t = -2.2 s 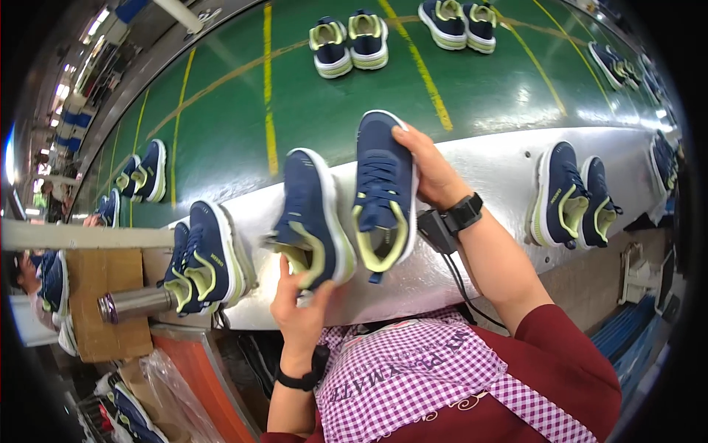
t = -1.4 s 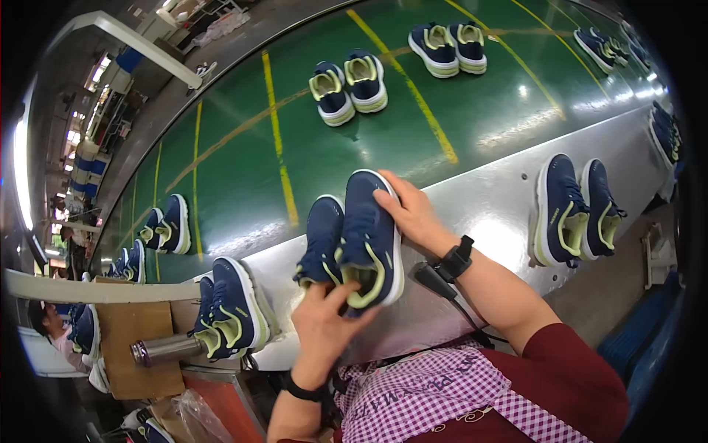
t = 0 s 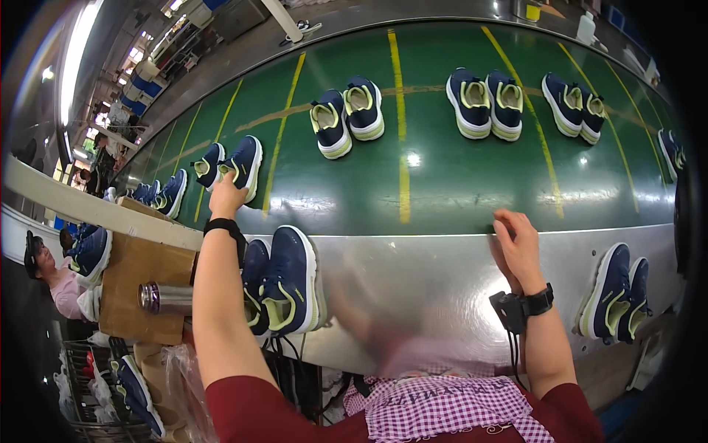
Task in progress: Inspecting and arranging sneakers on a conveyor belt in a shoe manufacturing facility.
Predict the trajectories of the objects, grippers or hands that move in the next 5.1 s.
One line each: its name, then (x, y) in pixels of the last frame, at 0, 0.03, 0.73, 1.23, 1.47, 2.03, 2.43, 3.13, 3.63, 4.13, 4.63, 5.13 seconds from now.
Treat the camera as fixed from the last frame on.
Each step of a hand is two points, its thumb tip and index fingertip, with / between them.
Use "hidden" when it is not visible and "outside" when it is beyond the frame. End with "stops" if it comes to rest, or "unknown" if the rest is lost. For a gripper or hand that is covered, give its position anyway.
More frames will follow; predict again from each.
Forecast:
navy sneaker with lime lining (second pair, left shoe): (210, 166) (209, 167) (207, 168) (230, 189) (283, 183) (377, 247) (371, 259) stops
navy sneaker with lime lining (second pair, right shoe): (243, 168) (242, 169) (229, 163) (255, 165) (297, 150) (435, 265) (448, 270) (454, 277) (448, 281) (437, 282) (433, 283) (459, 279)
left hand: (250, 188)/(238, 172) (248, 192)/(235, 177) (227, 184)/(217, 177) (257, 177)/(247, 170) (290, 165)/(289, 173) (405, 326)/(407, 304) (440, 342)/(439, 330) (412, 314)/(417, 297) (446, 297)/(454, 286) (442, 297)/(458, 287) (420, 306)/(447, 289) (367, 314)/(351, 295)
right hand: (498, 225)/(499, 213) (498, 225)/(498, 215) (501, 231)/(498, 229) (484, 225)/(483, 225) (477, 225)/(478, 224) (464, 226)/(466, 201) (503, 219)/(474, 184) (510, 239)/(480, 186) (502, 242)/(473, 192) (488, 243)/(462, 200) (488, 246)/(462, 201) (494, 238)/(469, 197)

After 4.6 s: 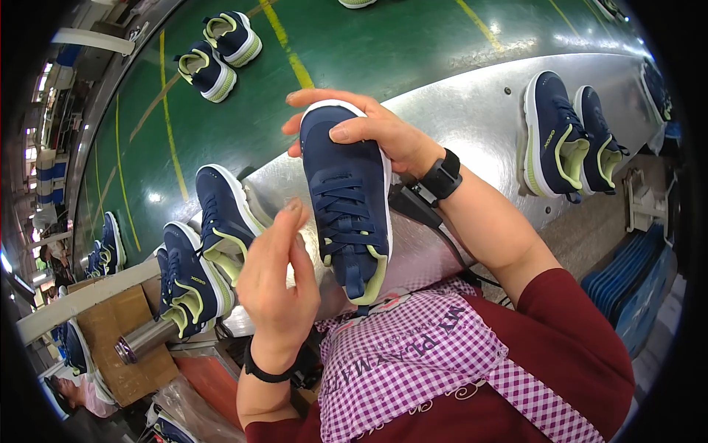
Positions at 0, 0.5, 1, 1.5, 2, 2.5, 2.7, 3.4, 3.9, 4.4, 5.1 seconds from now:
navy sneaker with lime lining (second pair, left shoe): (227, 219) (227, 219) (246, 212) (298, 231) (285, 193) (156, 126) stops
navy sneaker with lime lining (second pair, right shoe): (346, 199) (368, 186) (366, 186) (363, 186) (349, 182) (174, 98) stops
left hand: (295, 245)/(307, 214) (270, 271)/(237, 263) (295, 281)/(292, 262) (336, 299)/(314, 281) (355, 267)/(326, 239) (136, 140)/(118, 137) (208, 100)/(186, 83) (353, 100)/(349, 83) (349, 102)/(353, 90) (347, 104)/(349, 90) (368, 107)/(360, 88)
right hand: (333, 137)/(291, 103) (343, 123)/(303, 94) unknown

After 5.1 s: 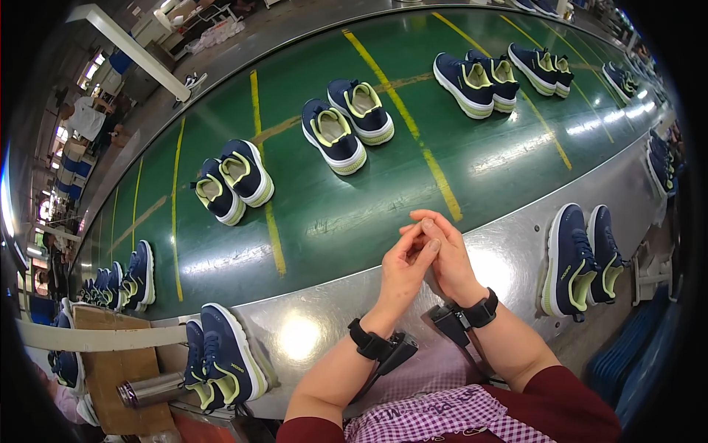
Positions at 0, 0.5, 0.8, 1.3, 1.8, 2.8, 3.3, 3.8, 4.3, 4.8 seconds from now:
left hand: (436, 242)/(429, 220) (423, 243)/(419, 223) (414, 243)/(413, 225) (403, 245)/(402, 226) (394, 246)/(391, 226) (383, 253)/(383, 232) (385, 257)/(381, 232) (377, 258)/(377, 237) (367, 262)/(366, 240) (354, 265)/(355, 243)
right hand: (429, 219)/(412, 217) (419, 223)/(401, 221) (411, 224)/(396, 218) (400, 226)/(383, 221) (394, 227)/(379, 216) (383, 233)/(369, 219) (379, 233)/(364, 225) (373, 236)/(360, 224) (361, 240)/(351, 227) (348, 243)/(337, 233)

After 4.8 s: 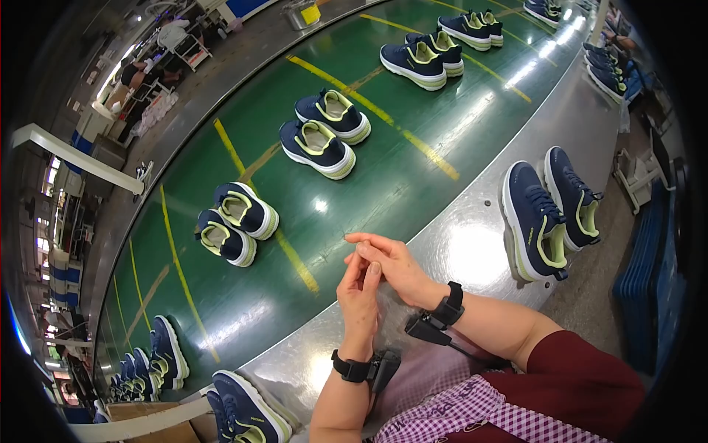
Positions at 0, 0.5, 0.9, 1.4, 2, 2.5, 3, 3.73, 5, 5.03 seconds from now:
left hand: (373, 263)/(365, 243) (366, 269)/(360, 248) (362, 272)/(357, 251) (354, 278)/(349, 257) (333, 284)/(332, 263) (331, 289)/(329, 268) (328, 292)/(324, 270) (332, 292)/(327, 270) (338, 292)/(327, 267) (338, 292)/(327, 267)
right hand: (362, 243)/(347, 240) (356, 251)/(340, 250) (351, 255)/(336, 245) (344, 261)/(330, 247) (325, 268)/(315, 261) (322, 275)/(309, 259) (318, 278)/(309, 267) (319, 275)/(308, 262) stops

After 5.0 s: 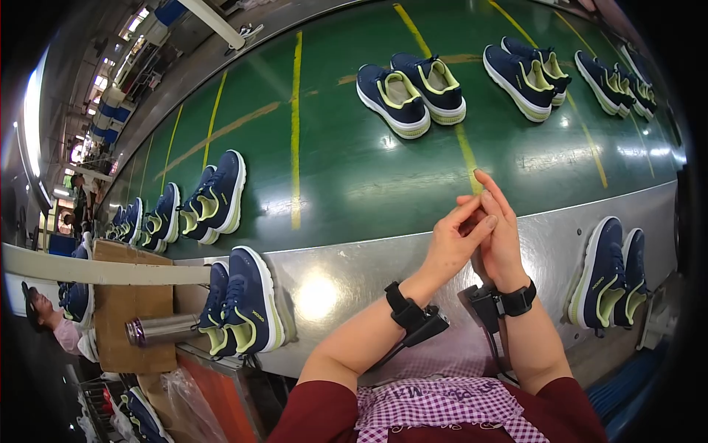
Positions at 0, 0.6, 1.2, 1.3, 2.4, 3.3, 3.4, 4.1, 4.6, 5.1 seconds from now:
left hand: (491, 220)/(483, 191) (490, 221)/(484, 197) (483, 223)/(476, 192) (482, 223)/(476, 191) (446, 216)/(444, 193) stops
right hand: (488, 194)/(475, 175) (488, 192)/(470, 177) (480, 192)/(465, 178) (480, 192)/(465, 178) (455, 192)/(430, 188) (451, 190)/(425, 188) stops

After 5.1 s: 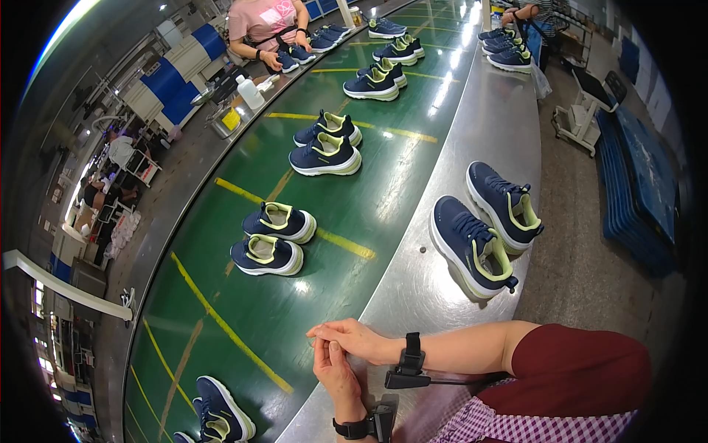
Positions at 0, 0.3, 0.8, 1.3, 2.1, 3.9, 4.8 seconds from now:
navy sneaker with lime lining (third pair, left shoe): (208, 421) (208, 421) (208, 421) (208, 421) (208, 421) (208, 421) (222, 396)
navy sneaker with lime lining (third pair, right shoe): (226, 409) (226, 409) (226, 409) (226, 409) (226, 409) (226, 409) (240, 371)
left hand: (330, 341)/(324, 326) (329, 341)/(323, 327) (328, 342)/(322, 327) (328, 342)/(323, 328) (308, 348)/(268, 332) unknown
right hand: (317, 330)/(308, 338) (316, 330)/(307, 338) (316, 330)/(306, 338) (317, 331)/(307, 339) (304, 323)/(294, 329) (318, 343)/(309, 339) (316, 350)/(310, 343)

